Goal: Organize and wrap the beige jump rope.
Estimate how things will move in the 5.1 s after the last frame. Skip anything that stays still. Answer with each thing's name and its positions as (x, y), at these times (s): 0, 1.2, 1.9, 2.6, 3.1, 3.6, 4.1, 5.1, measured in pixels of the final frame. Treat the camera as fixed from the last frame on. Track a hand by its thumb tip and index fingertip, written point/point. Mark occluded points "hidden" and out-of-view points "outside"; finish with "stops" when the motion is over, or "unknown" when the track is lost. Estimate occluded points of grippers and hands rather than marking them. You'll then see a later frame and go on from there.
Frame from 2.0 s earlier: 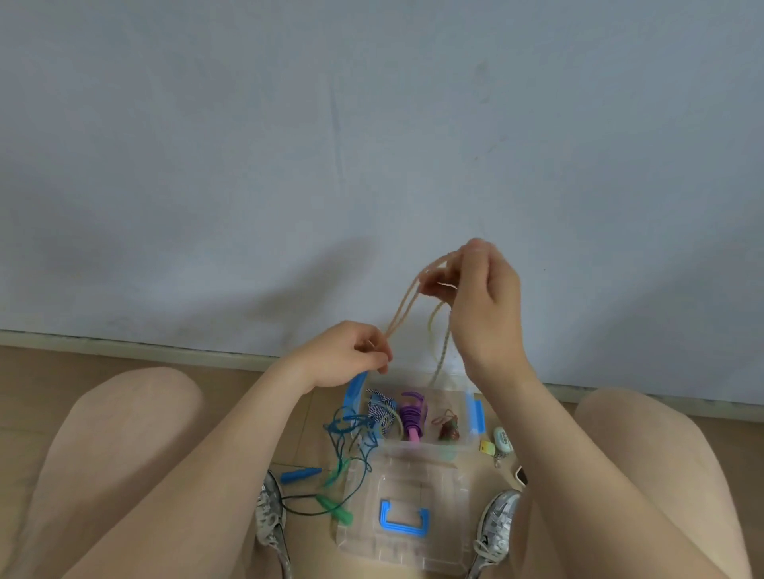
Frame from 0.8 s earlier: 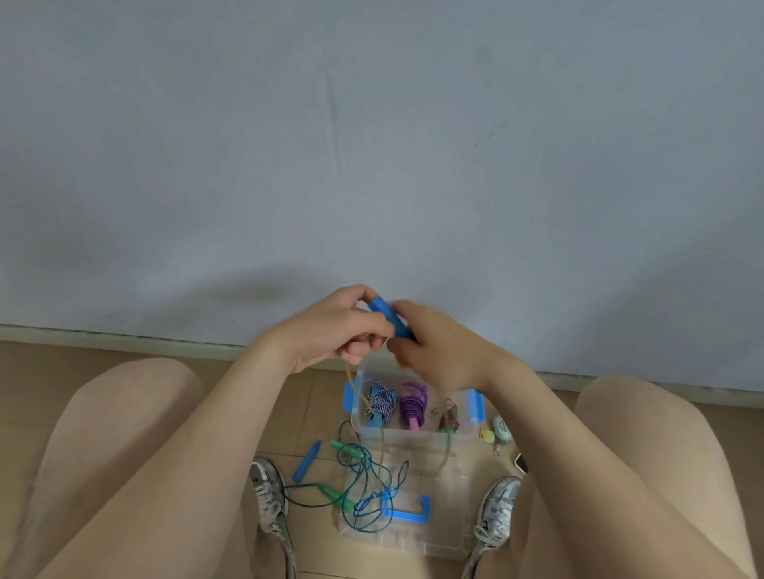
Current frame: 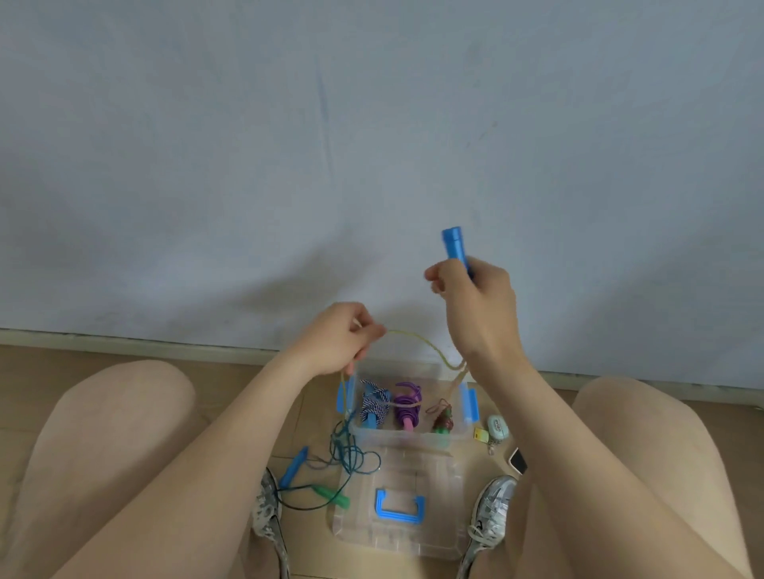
beige jump rope with blue handles: (442, 353) (388, 355) (394, 304) (328, 343) (360, 359) (371, 335) (385, 320) (402, 363)
left hand: (382, 327)/(370, 337) (349, 311)/(363, 324) (347, 351)/(350, 368) (349, 308)/(366, 305) (390, 320)/(401, 338) (407, 346)/(401, 353) (402, 334)/(411, 342) (388, 370)/(381, 369)
right hand: (444, 268)/(441, 287) (398, 318)/(421, 348) (448, 242)/(433, 275) (384, 323)/(411, 349) (393, 356)/(360, 347) (401, 313)/(394, 332) (436, 274)/(425, 305) (408, 351)/(416, 332)

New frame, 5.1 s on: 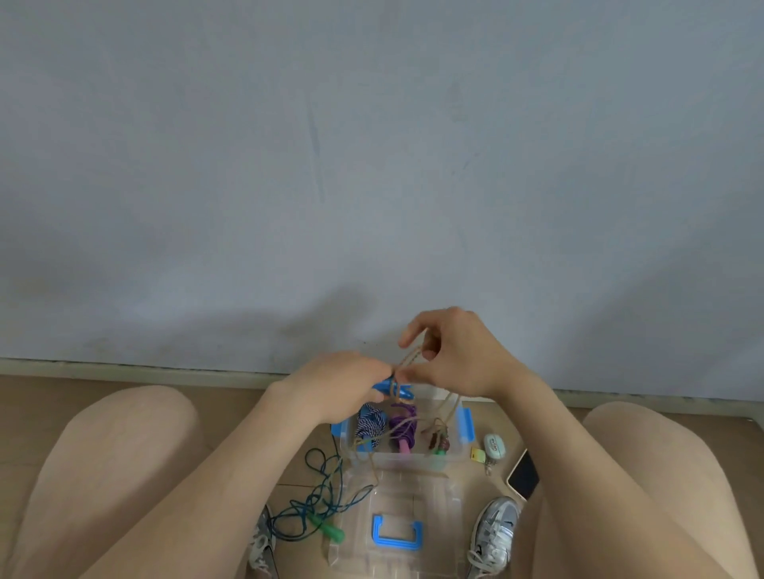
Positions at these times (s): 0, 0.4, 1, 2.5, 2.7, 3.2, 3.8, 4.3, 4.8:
beige jump rope with blue handles: (394, 386) (380, 310) (392, 355) (385, 319) (368, 317) (384, 371) (366, 319) (391, 346) (368, 331)
left hand: (381, 392)/(373, 392) (384, 325)/(384, 316) (390, 369)/(385, 361) (381, 284)/(366, 322) (358, 286)/(337, 321) (383, 298)/(360, 352) (319, 265)/(342, 313) (378, 287)/(371, 335) (338, 276)/(340, 325)
right hand: (399, 373)/(408, 355) (402, 324)/(399, 347) (413, 315)/(411, 327) (407, 326)/(395, 347) (387, 343)/(379, 376) (383, 347)/(395, 330) (375, 345)/(362, 364) (418, 310)/(417, 334) (370, 361)/(369, 396)

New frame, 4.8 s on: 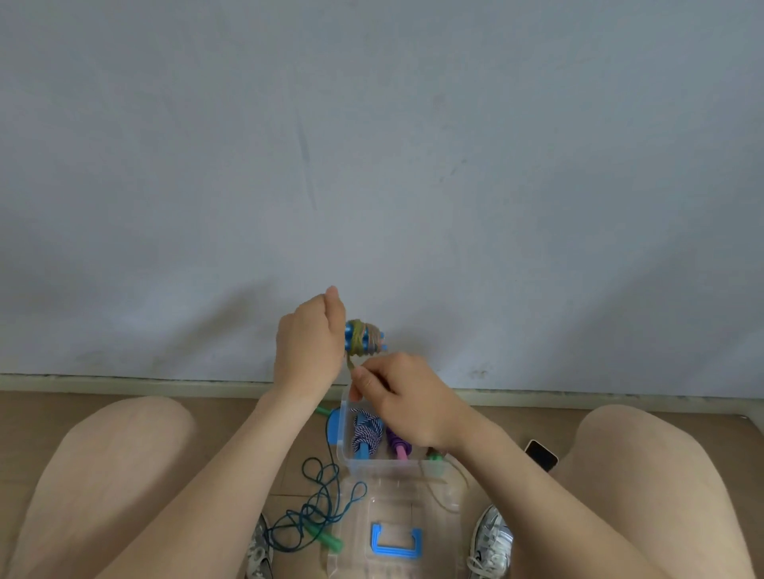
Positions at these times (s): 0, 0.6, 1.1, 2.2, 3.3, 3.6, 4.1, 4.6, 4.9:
beige jump rope with blue handles: (359, 338) (384, 348) (356, 350) (354, 356) (376, 324) (389, 346) (385, 336) (375, 322) (376, 320)
left hand: (328, 284)/(332, 332) (360, 286)/(363, 345) (353, 301)/(339, 338) (343, 309)/(323, 345) (387, 322)/(397, 308) (391, 322)/(394, 327) (385, 313)/(382, 316) (392, 320)/(397, 302) (392, 318)/(393, 302)
right hand: (362, 368)/(362, 403) (399, 348)/(386, 363) (367, 364)/(364, 393) (388, 340)/(395, 380) (404, 325)/(398, 331) (414, 313)/(410, 316) (431, 311)/(406, 304) (411, 313)/(397, 303) (416, 309)/(411, 309)

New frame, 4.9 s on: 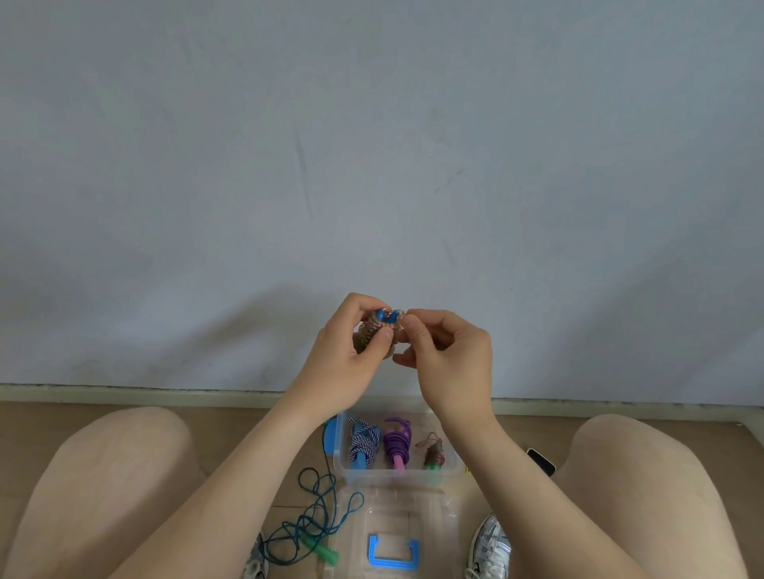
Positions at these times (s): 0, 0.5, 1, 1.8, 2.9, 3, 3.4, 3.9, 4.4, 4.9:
beige jump rope with blue handles: (372, 330) (374, 332) (372, 337) (377, 345) (372, 368) (377, 363) (388, 364) (403, 343) (397, 363) (399, 364)
left hand: (388, 327)/(389, 312) (396, 332)/(388, 318) (395, 340)/(390, 319) (397, 350)/(401, 327) (382, 333)/(397, 342) (384, 331)/(398, 333) (376, 331)/(391, 331) (377, 330)/(390, 331) (370, 323)/(378, 330) (381, 322)/(388, 334)
right hand: (412, 318)/(407, 319) (408, 325)/(401, 310) (404, 336)/(398, 327) (422, 356)/(410, 335) (395, 341)/(399, 343) (397, 335)/(404, 336) (399, 330)/(396, 327) (380, 329)/(374, 327) (391, 326)/(385, 339) (396, 323)/(382, 330)

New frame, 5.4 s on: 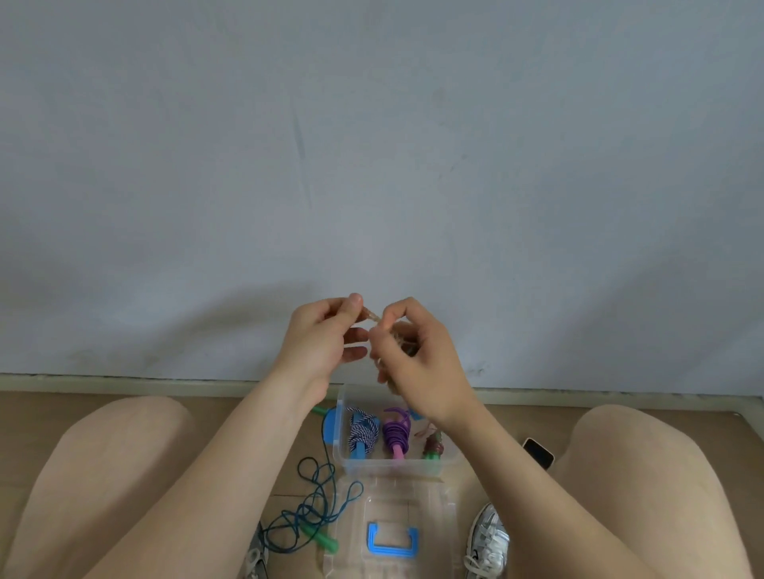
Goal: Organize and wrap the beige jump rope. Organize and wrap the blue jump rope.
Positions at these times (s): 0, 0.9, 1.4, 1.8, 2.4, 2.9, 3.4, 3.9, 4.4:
beige jump rope with blue handles: (403, 344) (428, 413) (415, 439) stops
blue jump rope with green handles: (314, 505) (314, 505) (314, 505) (292, 513) (288, 484) (314, 380) (344, 270) (383, 314) (367, 319)
left hand: (356, 298)/(367, 313) (342, 379)/(353, 388) (304, 420)/(316, 420) (281, 444)/(290, 445) (266, 435)/(290, 426) (309, 401)/(315, 359) (339, 321)/(351, 339) (329, 299)/(348, 314) (330, 305)/(341, 314)
right hand: (375, 328)/(385, 334) (415, 408)/(427, 396) (359, 461)/(357, 464) (331, 508)/(320, 507) (303, 484)/(298, 491) (301, 370)/(299, 372) (399, 234)/(395, 196) (456, 276)/(434, 270) (436, 303)/(440, 282)

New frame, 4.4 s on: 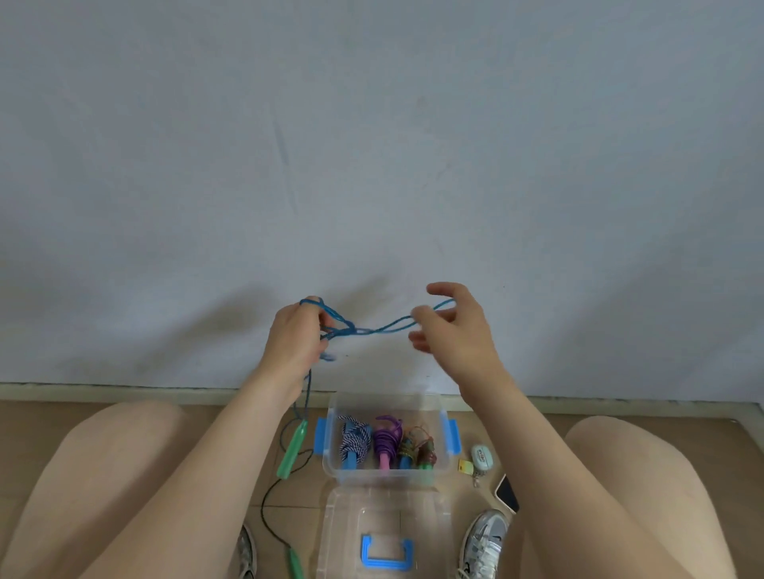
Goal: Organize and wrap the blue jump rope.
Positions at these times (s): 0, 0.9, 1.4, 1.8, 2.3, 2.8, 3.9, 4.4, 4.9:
blue jump rope with green handles: (352, 330) (363, 335) (350, 332) (366, 328) (364, 343) (371, 364) (367, 353) (380, 335) (357, 339)
left hand: (315, 316)/(326, 324) (348, 333)/(327, 338) (334, 369)/(302, 379) (286, 377)/(283, 375) (333, 408)/(361, 408) (338, 351)/(352, 365) (352, 347)/(353, 368) (322, 371)/(323, 386) (345, 349)/(359, 354)
right hand: (421, 313)/(426, 292) (401, 304)/(391, 313) (414, 304)/(402, 313) (427, 281)/(423, 291) (410, 292)/(392, 288) (453, 362)/(450, 368) (398, 343)/(380, 319) (495, 287)/(473, 276) (362, 350)/(345, 343)

